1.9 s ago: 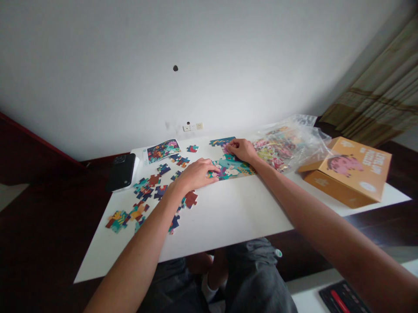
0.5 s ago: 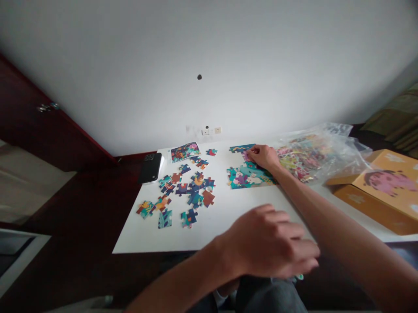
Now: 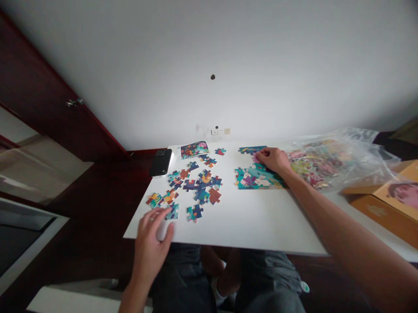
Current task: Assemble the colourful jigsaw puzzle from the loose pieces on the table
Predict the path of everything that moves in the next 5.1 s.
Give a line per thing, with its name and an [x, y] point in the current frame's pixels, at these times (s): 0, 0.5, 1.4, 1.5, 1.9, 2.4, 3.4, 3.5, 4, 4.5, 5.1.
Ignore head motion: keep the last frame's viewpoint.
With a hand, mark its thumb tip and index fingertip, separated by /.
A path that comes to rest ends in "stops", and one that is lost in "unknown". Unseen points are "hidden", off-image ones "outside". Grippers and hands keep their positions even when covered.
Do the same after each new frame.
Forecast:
teal puzzle piece with yellow leaf: [155, 199] [155, 200] [232, 184] [232, 184] [232, 184] [232, 183] [234, 186] stops
left hand: [170, 224]/[171, 212] [158, 202]/[150, 187] [233, 189]/[236, 185] [234, 189]/[237, 186] [235, 189]/[238, 184] [235, 187]/[237, 183] [240, 190]/[241, 187] [241, 190]/[242, 187] [210, 177]/[212, 176] [198, 200]/[201, 193] [214, 207]/[211, 203]

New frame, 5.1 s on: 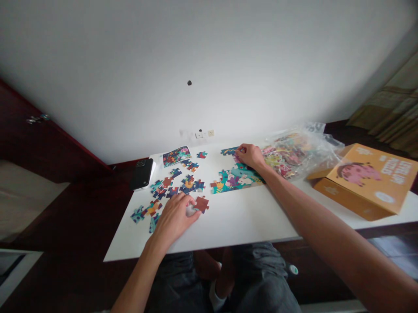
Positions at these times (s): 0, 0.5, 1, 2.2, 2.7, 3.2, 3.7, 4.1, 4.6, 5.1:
orange and red puzzle piece: [153, 208] [153, 208] [153, 208] [154, 205] [183, 176] [213, 174] [215, 177] stops
left hand: [198, 212]/[195, 208] [202, 219]/[203, 220] [202, 230]/[204, 234] [154, 208]/[151, 203] [187, 177]/[190, 168] [212, 172]/[219, 163] [215, 179]/[216, 174] [215, 178]/[218, 178] [216, 179]/[218, 178] [218, 184]/[220, 178]

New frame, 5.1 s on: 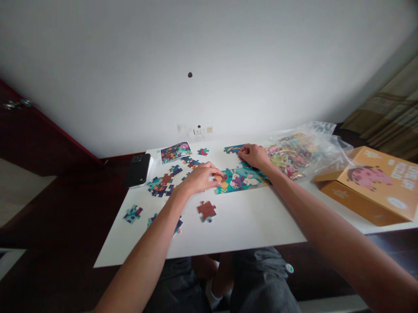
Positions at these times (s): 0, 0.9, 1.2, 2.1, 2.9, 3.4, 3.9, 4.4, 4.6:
navy puzzle piece with orange patch: [194, 164] [194, 164] [194, 164] [194, 165] [221, 160] [217, 167] stops
left hand: [221, 183]/[224, 177] [199, 151]/[200, 153] [171, 146]/[172, 149] [178, 149]/[179, 158] [183, 151]/[183, 161] [184, 153]/[185, 162] [184, 152]/[184, 162] [171, 143]/[176, 157] [168, 142]/[174, 156]
right hand: [241, 153]/[241, 154] [241, 149]/[241, 150] [236, 148]/[235, 149] [197, 172]/[188, 164] [218, 165]/[215, 163] [217, 166]/[211, 165] [216, 170]/[210, 162] [216, 170]/[213, 163] [213, 163]/[214, 159]

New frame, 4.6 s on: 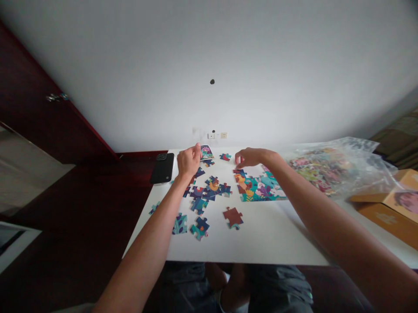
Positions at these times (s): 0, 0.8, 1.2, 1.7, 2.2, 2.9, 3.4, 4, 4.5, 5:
dark blue and red puzzle piece: hidden [213, 175] [213, 176] [228, 165] [228, 161] [227, 163] [226, 165] [226, 165] [226, 165] hidden
left hand: [199, 144]/[201, 158] [185, 136]/[193, 153] [192, 139]/[196, 154] [218, 160]/[215, 170] [221, 165]/[220, 170] [192, 137]/[199, 155] [179, 129]/[187, 148] [164, 209]/[166, 210] [181, 209]/[183, 194] [181, 208]/[182, 194]
right hand: [237, 169]/[237, 165] [218, 181]/[208, 177] [219, 182]/[208, 177] [234, 162]/[225, 160] [235, 159]/[226, 157] [216, 178]/[213, 180] [224, 202]/[226, 191] [234, 174]/[231, 169] [233, 162]/[227, 161] [219, 167]/[209, 167]

